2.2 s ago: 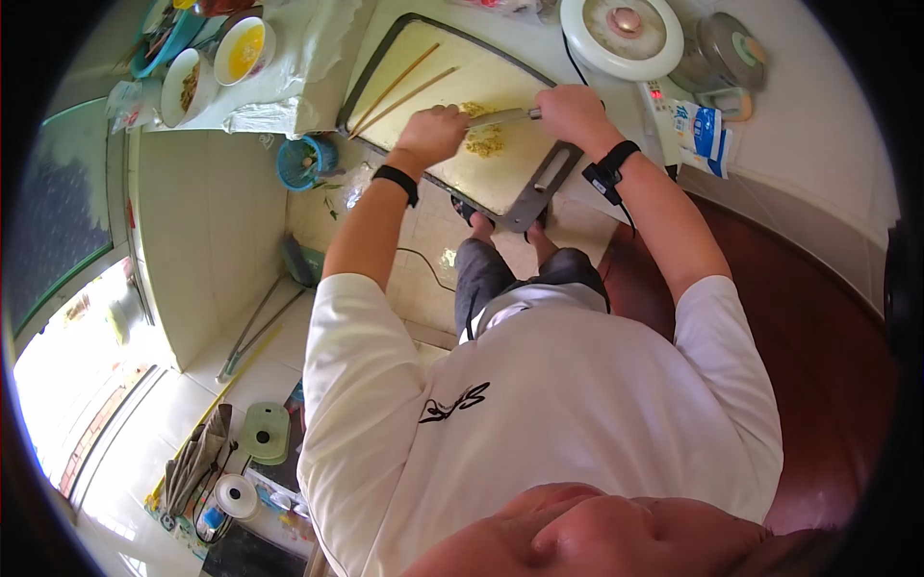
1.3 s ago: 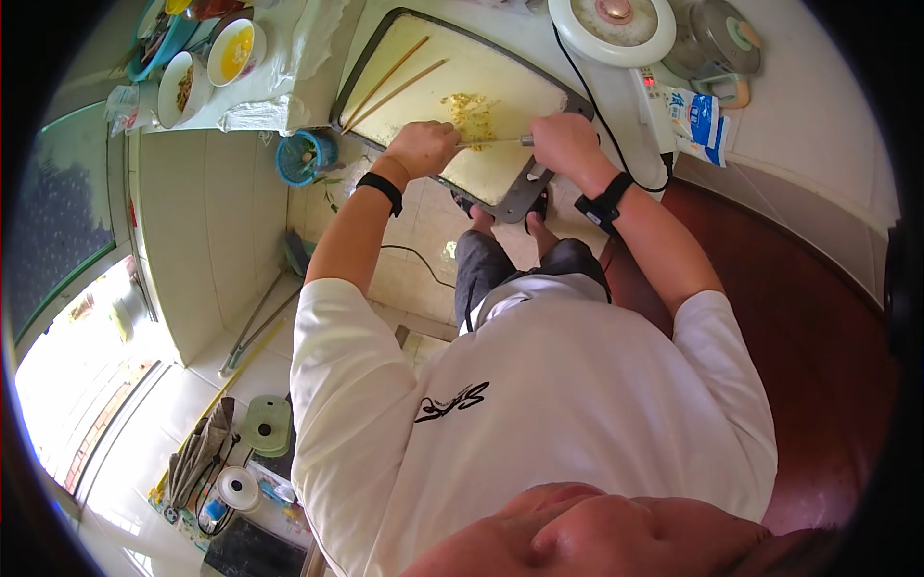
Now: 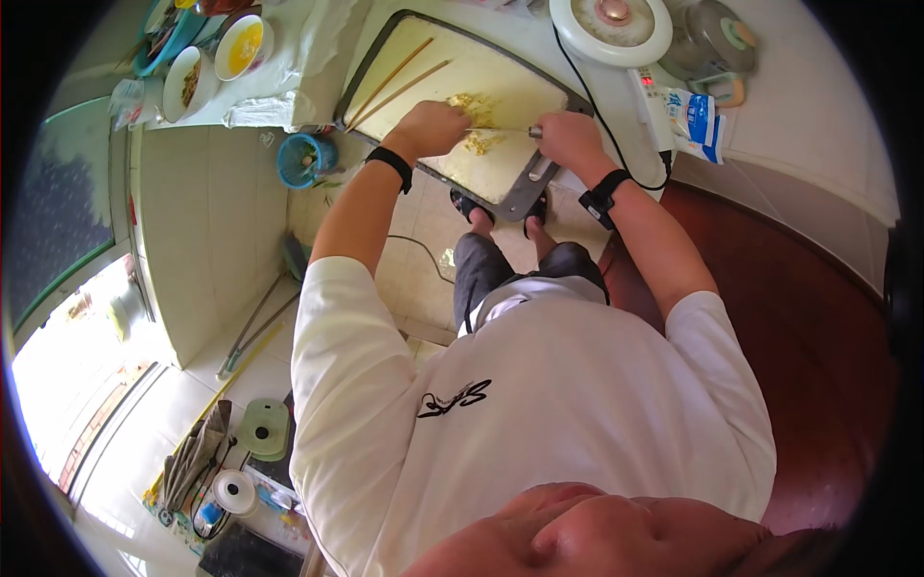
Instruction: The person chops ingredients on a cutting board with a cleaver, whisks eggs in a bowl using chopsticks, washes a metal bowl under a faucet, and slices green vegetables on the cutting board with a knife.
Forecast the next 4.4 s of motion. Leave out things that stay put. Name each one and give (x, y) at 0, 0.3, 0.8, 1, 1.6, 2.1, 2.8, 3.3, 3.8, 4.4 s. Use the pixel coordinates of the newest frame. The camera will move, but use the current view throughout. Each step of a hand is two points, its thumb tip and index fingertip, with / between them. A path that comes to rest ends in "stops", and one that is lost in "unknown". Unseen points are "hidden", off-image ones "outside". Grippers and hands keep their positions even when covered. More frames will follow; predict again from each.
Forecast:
steel cleaver with black handle: (502, 130) (500, 117) (500, 105) (495, 101) (506, 99) (510, 115) (516, 123) (517, 124) (524, 114) (519, 133)
left hand: (463, 129)/(456, 124) (465, 123)/(456, 121) (463, 98)/(453, 92) (461, 101)/(450, 97) (507, 174)/(514, 142) (501, 157)/(502, 122) (497, 147)/(487, 113) (483, 139)/(482, 114) (468, 132)/(469, 120) (438, 138)/(435, 115)
right hand: (546, 134)/(549, 130) (545, 111)/(548, 106) (541, 116)/(548, 115) (542, 103)/(547, 101) (540, 149)/(558, 162) (537, 167)/(557, 174) (543, 175)/(565, 183) (554, 175)/(571, 190) (571, 162)/(582, 163) (579, 159)/(595, 151)

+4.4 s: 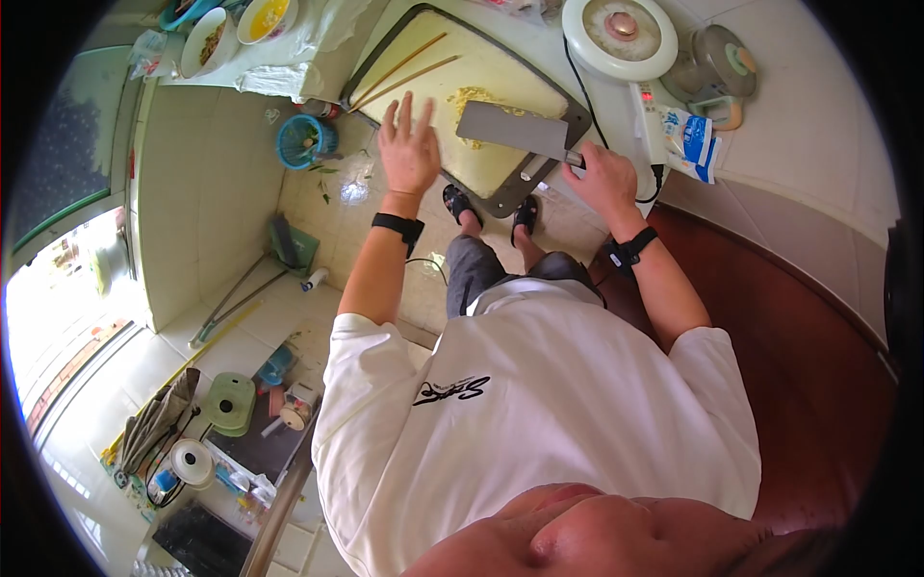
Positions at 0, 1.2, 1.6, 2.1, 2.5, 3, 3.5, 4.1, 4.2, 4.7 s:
steel cleaver with black handle: (515, 130) (523, 140) (527, 140) (524, 143) (529, 144) (526, 102) (499, 106) (493, 88) (493, 77) (497, 131)
left hand: (437, 125)/(437, 102) (492, 132)/(486, 102) (485, 123)/(478, 94) (528, 141)/(529, 111) (484, 129)/(480, 102) (465, 120)/(465, 115) (451, 133)/(448, 132) (429, 132)/(427, 134) (426, 122)/(425, 119) (422, 130)/(418, 118)
right hand: (571, 161)/(587, 155) (579, 168)/(587, 157) (586, 169)/(594, 157) (567, 164)/(574, 153) (588, 171)/(596, 161) (565, 135)/(582, 138) (545, 138)/(562, 140) (546, 116)/(564, 115) (545, 102)/(563, 101) (557, 138)/(568, 129)

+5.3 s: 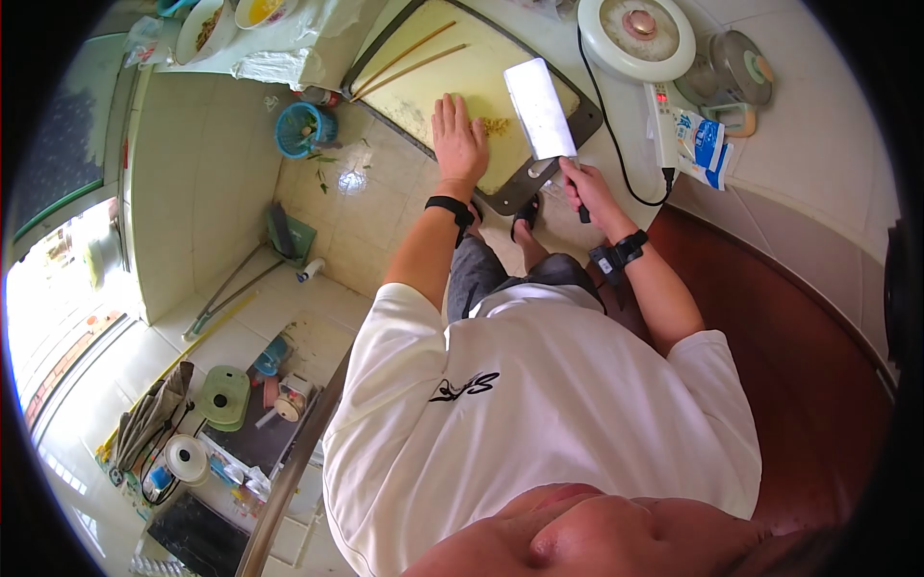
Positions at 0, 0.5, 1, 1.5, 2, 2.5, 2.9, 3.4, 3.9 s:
steel cleaver with black handle: (540, 111) (491, 101) (486, 83) outside outside outside (481, 9) (496, 110) (414, 84)
left hand: (481, 118)/(460, 94) (489, 105)/(468, 85) (497, 89)/(489, 69) outside outside outside outside outside outside
right hand: (563, 156)/(569, 180) (506, 157)/(508, 180) (501, 151)/(512, 173) (301, 70)/(313, 66) (260, 47)/(264, 45) (267, 37)/(276, 35) (458, 106)/(466, 111) (494, 169)/(512, 175) (245, 25)/outside

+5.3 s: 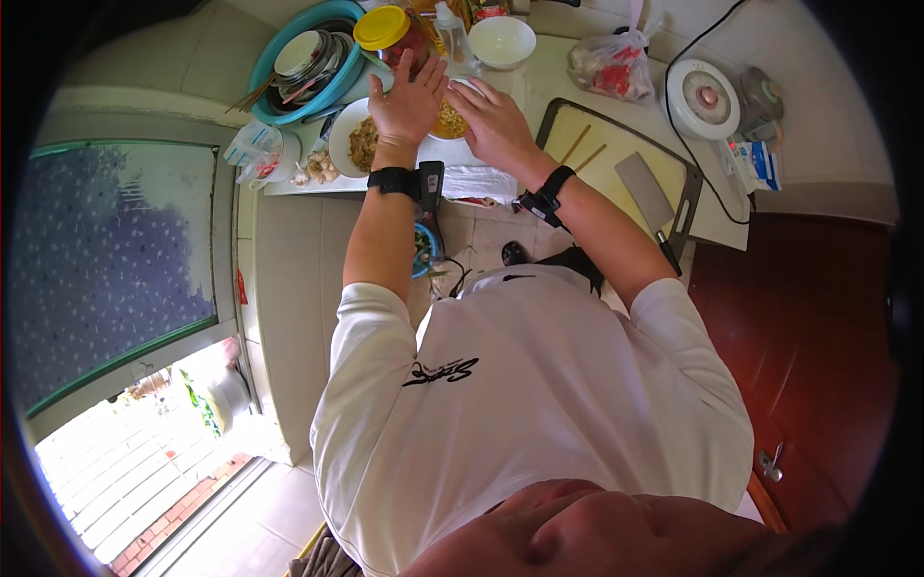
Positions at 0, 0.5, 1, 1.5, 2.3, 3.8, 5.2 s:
pair of wooden chopsticks: (579, 154) (579, 154) (579, 154) (579, 154) (579, 154) (579, 154) (591, 184)
left hand: (369, 68)/(412, 43) (370, 73)/(409, 44) (398, 67)/(420, 46) (435, 76)/(422, 52) (433, 75)/(447, 63) (443, 102)/(442, 91) (586, 211)/(581, 195)
right hand: (472, 119)/(457, 92) (475, 127)/(455, 105) (470, 113)/(448, 82) (469, 117)/(449, 90) (465, 106)/(450, 78) (475, 119)/(466, 103) (638, 182)/(624, 169)

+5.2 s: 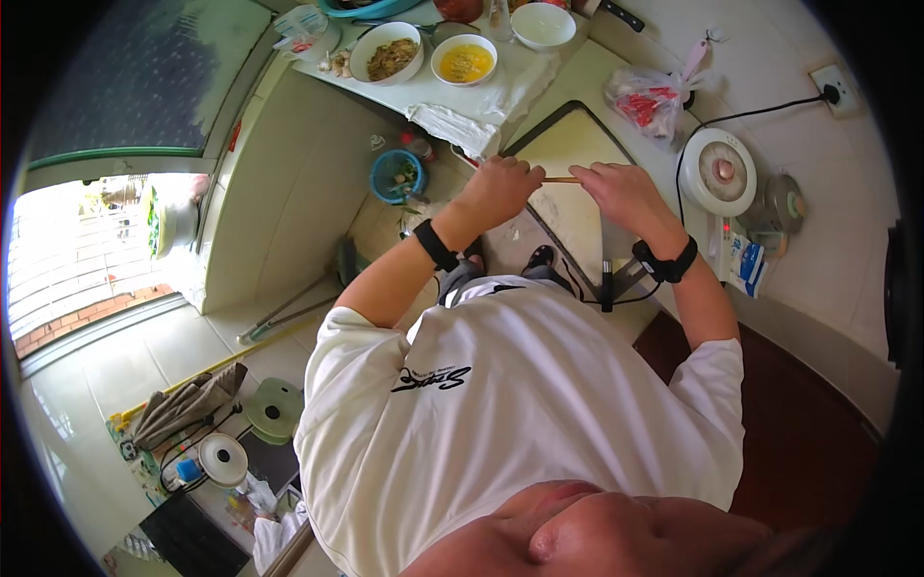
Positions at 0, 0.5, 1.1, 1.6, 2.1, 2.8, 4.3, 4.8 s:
pair of wooden chopsticks: (559, 179) (548, 151) (492, 65) (495, 71) (514, 117) (611, 276) (596, 298) (598, 295)
white bowl of beaten egg: (463, 62) (463, 62) (463, 62) (466, 68) (469, 102) (567, 224) (571, 232) (570, 233)
left hand: (530, 191)/(533, 175) (505, 160)/(506, 149) (438, 71)/(443, 72) (453, 71)/(471, 74) (450, 95)/(467, 105) (544, 215)/(553, 212) stops
right hand: (590, 187)/(583, 170) (615, 144)/(586, 134) (495, 55)/(500, 60) (507, 55)/(504, 62) (534, 107)/(531, 108) (627, 259)/(615, 254) (621, 283)/(613, 274) (623, 281)/(614, 273)

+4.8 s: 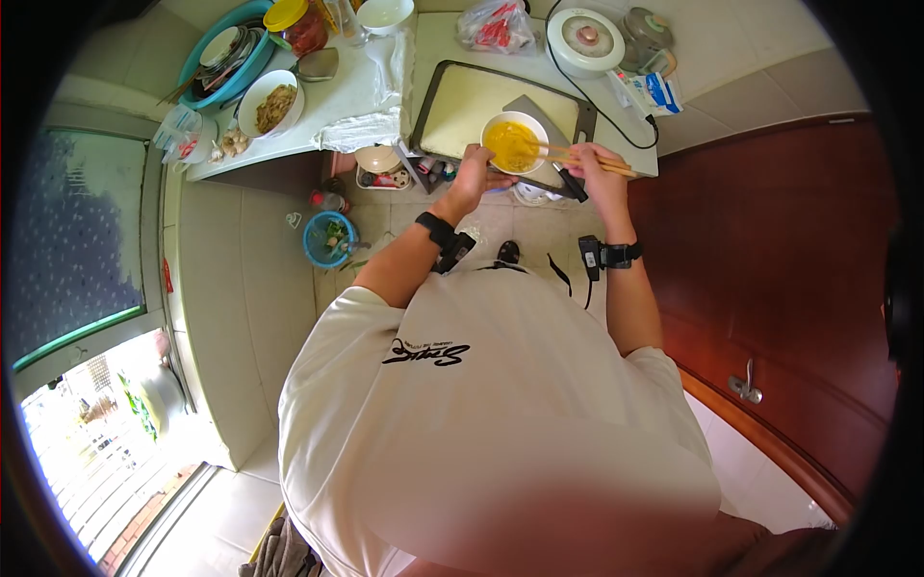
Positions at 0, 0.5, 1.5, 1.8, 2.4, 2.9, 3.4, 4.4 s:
pair of wooden chopsticks: (575, 159) (569, 158) (562, 170) (565, 169) (564, 172) (573, 172) (567, 175) (569, 180)
right hand: (583, 140)/(571, 143) (573, 146)/(561, 147) (565, 151)/(555, 154) (571, 151)/(560, 153) (568, 153)/(559, 158) (577, 153)/(567, 158) (570, 157)/(558, 159) (559, 169)/(550, 170)

